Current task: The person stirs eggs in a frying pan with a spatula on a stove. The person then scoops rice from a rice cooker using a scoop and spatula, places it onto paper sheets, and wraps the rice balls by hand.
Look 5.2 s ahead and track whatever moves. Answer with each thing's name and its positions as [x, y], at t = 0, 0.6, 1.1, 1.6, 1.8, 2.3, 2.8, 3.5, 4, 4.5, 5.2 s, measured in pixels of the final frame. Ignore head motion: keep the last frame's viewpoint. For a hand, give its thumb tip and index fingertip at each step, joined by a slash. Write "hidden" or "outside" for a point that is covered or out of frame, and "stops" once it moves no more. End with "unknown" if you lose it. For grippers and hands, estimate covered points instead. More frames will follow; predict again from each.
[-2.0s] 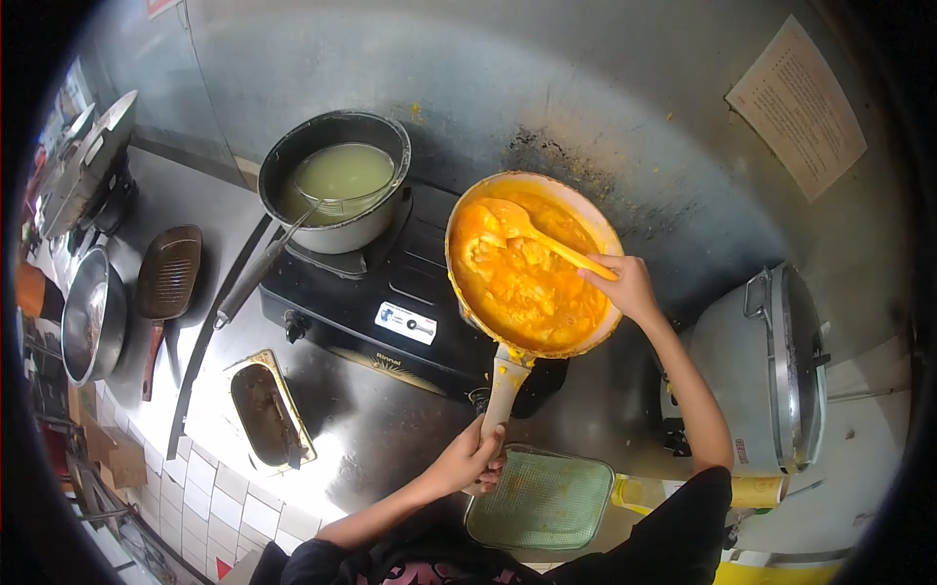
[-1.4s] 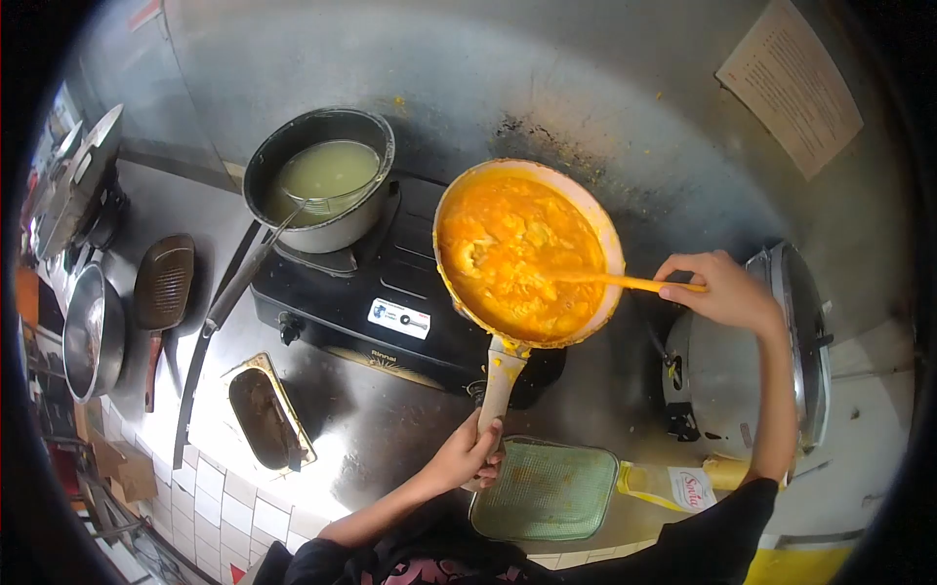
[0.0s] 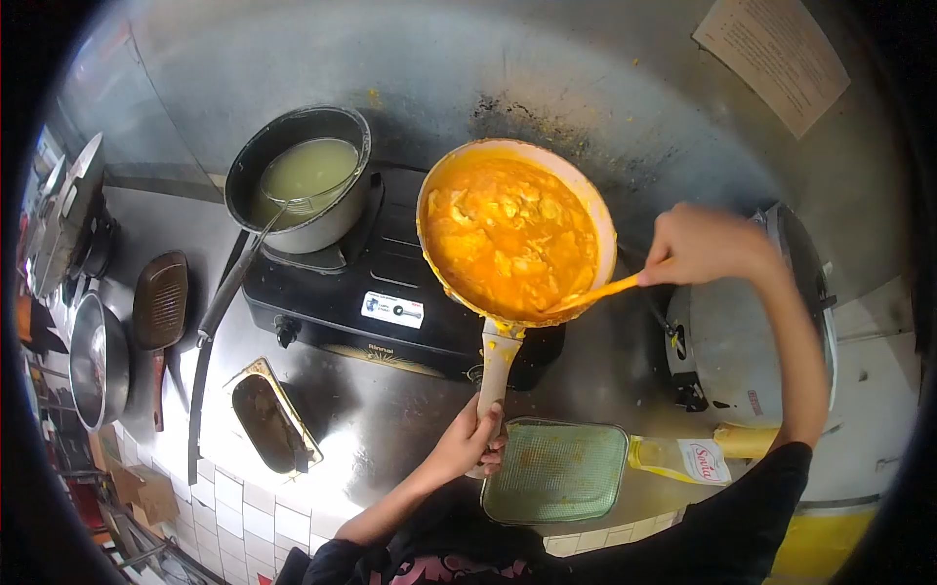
orange spatula: [596, 294] [536, 213] [552, 196] [527, 187] [560, 175] [535, 240] [515, 230] [508, 215] [507, 203] [541, 179] [573, 214]
right hand: [652, 282]/[657, 272] [557, 220]/[577, 227] [583, 198]/[602, 222] [549, 192]/[572, 204] [589, 189]/[603, 194] [561, 255]/[570, 242] [555, 256]/[565, 240] [552, 241]/[559, 223] [540, 220]/[544, 209] [573, 198]/[577, 190] [612, 235]/[618, 224]

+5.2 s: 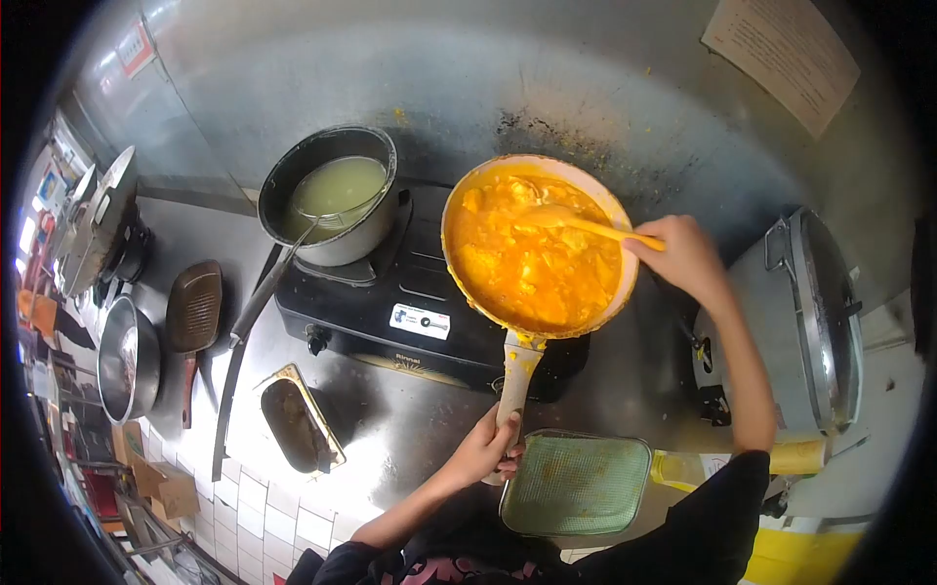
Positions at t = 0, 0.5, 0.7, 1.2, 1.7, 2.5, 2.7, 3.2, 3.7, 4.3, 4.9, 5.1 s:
orange spatula: [590, 227] [606, 283] [560, 246] [609, 262] [618, 252] [532, 201] [612, 193] [604, 204] [538, 182] [529, 240] [628, 278] [607, 304]
right hand: [628, 247]/[636, 235] [626, 297]/[639, 287] [583, 255]/[601, 253] [659, 244]/[688, 260] [643, 261]/[651, 261] [592, 202]/[585, 182] [661, 205]/[669, 193] [642, 228]/[647, 226] [586, 191]/[590, 180] [597, 206]/[586, 192] [662, 270]/[657, 264] [655, 296]/[643, 293]

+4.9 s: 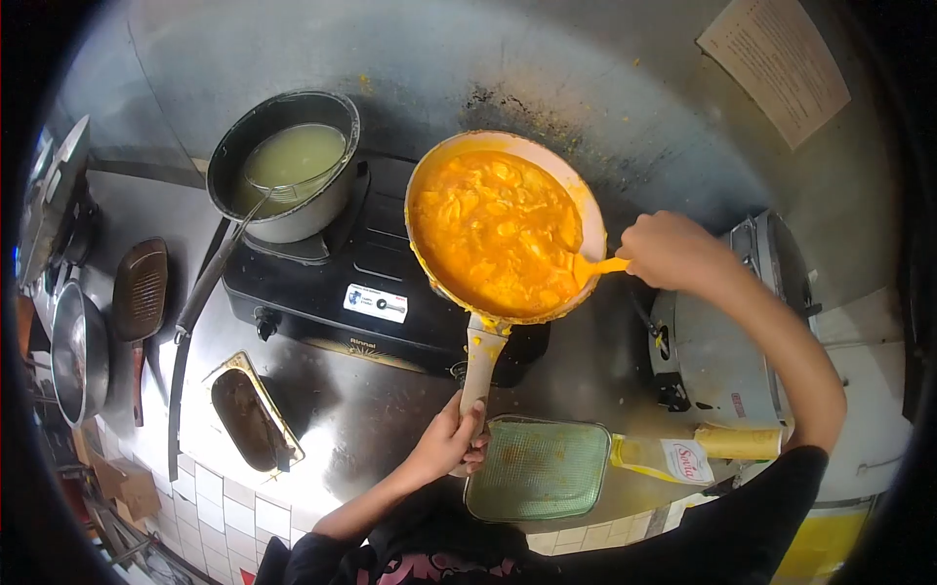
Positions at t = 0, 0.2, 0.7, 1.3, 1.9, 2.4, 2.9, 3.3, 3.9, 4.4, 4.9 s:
orange spatula: [602, 266] [581, 292] [492, 252] [555, 221] [602, 308] [598, 325] [608, 336] [637, 348] [552, 495] [539, 553] hidden
cream frying pan with eggs: [505, 230] [504, 230] [511, 229] [515, 232] [518, 244] [514, 251] [517, 254] [511, 237] [511, 237] [511, 237] hidden
left hand: [484, 404]/[487, 412] [484, 404]/[489, 408] [486, 404]/[489, 408] [487, 403]/[487, 415] [485, 405]/[484, 416] [482, 405]/[483, 415] [484, 405]/[484, 414] [443, 366]/[440, 361] [453, 441]/[437, 437] outside outside
right hand: [638, 261]/[632, 254] [631, 287]/[618, 282] [525, 268]/[522, 270] [608, 241]/[605, 251] [636, 374]/[640, 350] [626, 378]/[633, 356] [629, 378]/[636, 355] [625, 413]/[624, 393] [579, 520]/[584, 509] [524, 568]/[517, 558] outside

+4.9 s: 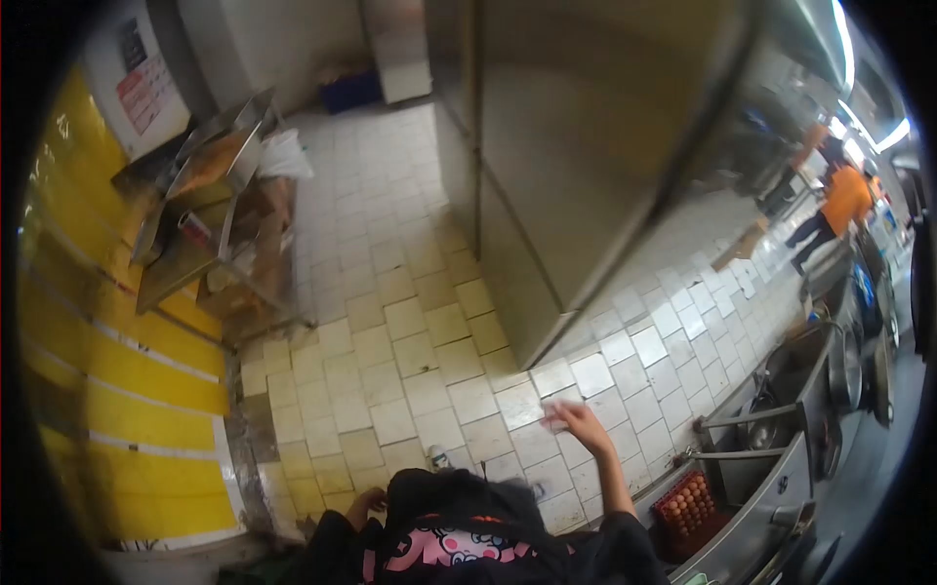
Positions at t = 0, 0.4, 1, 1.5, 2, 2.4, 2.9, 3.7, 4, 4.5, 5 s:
left hand: [393, 501]/[392, 504] [306, 289]/[311, 293] [337, 256]/[340, 259] [328, 95]/[329, 98] [416, 74]/[415, 77] [479, 48]/[477, 50] [540, 52]/[537, 54] [653, 60]/[653, 63] [640, 58]/[640, 60] [702, 72]/[702, 73] [696, 73]/[695, 74]
right hand: [556, 407]/[546, 409] [405, 181]/[386, 186] [376, 151]/[379, 150] [426, 130]/[428, 136] [467, 90]/[465, 94] [505, 79]/[503, 81] [586, 60]/[585, 62] [651, 82]/[651, 84] [683, 82]/[683, 84] [707, 92]/[706, 93] [725, 92]/[725, 93]

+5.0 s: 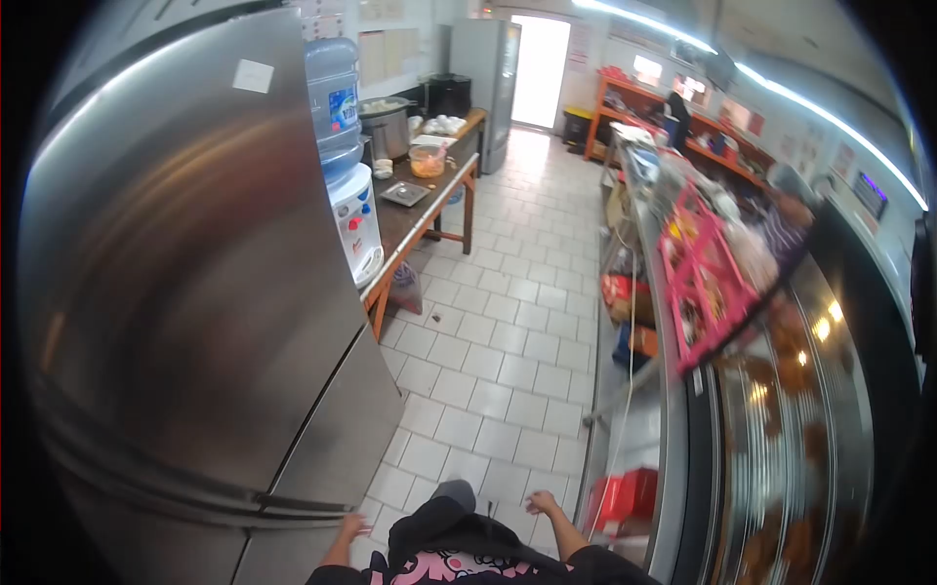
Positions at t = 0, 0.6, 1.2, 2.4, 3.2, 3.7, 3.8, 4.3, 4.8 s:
blue rice scoop: hidden hidden [378, 117] [380, 118] [361, 128] [354, 120] [355, 118] [354, 116] [353, 142]
pink rice paddle: hidden hidden hidden [398, 105] [378, 134] [371, 114] [371, 111] [373, 102] [405, 130]
left hand: [362, 516]/[364, 513] [491, 263]/[490, 268] [482, 195]/[484, 198] [444, 127]/[443, 128] [383, 127]/[382, 130] [382, 110]/[380, 110] [382, 107]/[381, 108] [385, 96]/[383, 100] [403, 116]/[398, 123]
right hand: [527, 496]/[526, 499] [557, 339]/[555, 343] [519, 191]/[517, 195] [394, 100]/[390, 102] [368, 113]/[366, 117] [363, 105]/[360, 104] [363, 103]/[360, 102] [363, 102]/[360, 102] [359, 123]/[355, 124]

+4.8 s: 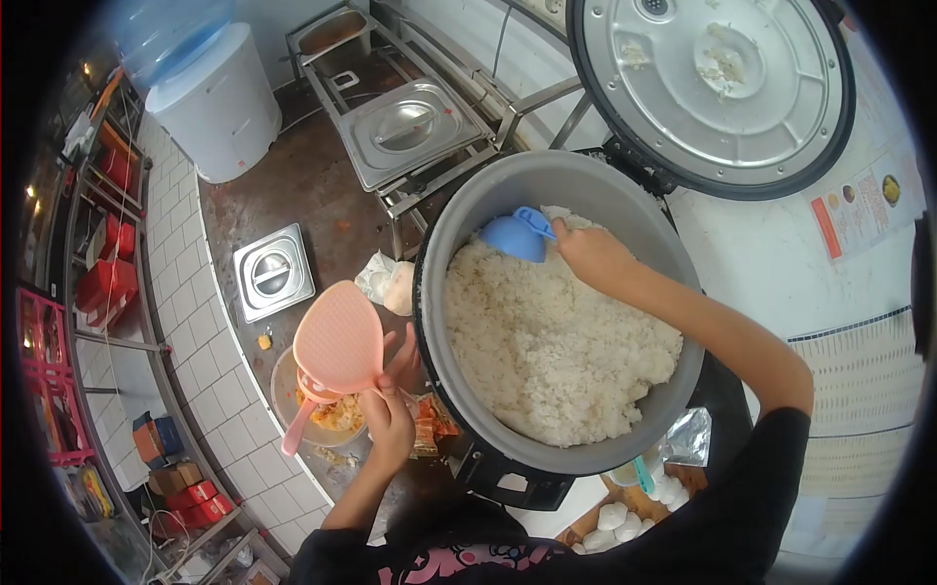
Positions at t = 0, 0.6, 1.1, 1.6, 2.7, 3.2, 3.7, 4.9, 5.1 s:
blue rice scoop: [524, 233] [518, 301] [583, 334] [617, 327] [625, 329] [620, 342] [645, 323] [661, 483] [594, 519]
pink rice paddle: [346, 348] [389, 344] [380, 250] [601, 282] [572, 255] [588, 254] [544, 323] [483, 319] [483, 319]
left hand: [390, 371]/[398, 348] [395, 375]/[412, 394] [374, 335]/[364, 327] [583, 347]/[557, 339] [560, 300]/[533, 295] [565, 305]/[549, 290] [543, 412]/[513, 399] [575, 413]/[572, 375] [549, 554]/[556, 551]
right hand: [565, 243]/[562, 224] [534, 324]/[545, 322] [602, 366]/[608, 387] [629, 369]/[629, 375] [648, 378]/[642, 386] [638, 395]/[634, 398] [665, 382]/[657, 387] [669, 526]/[649, 523] [582, 551]/[581, 546]

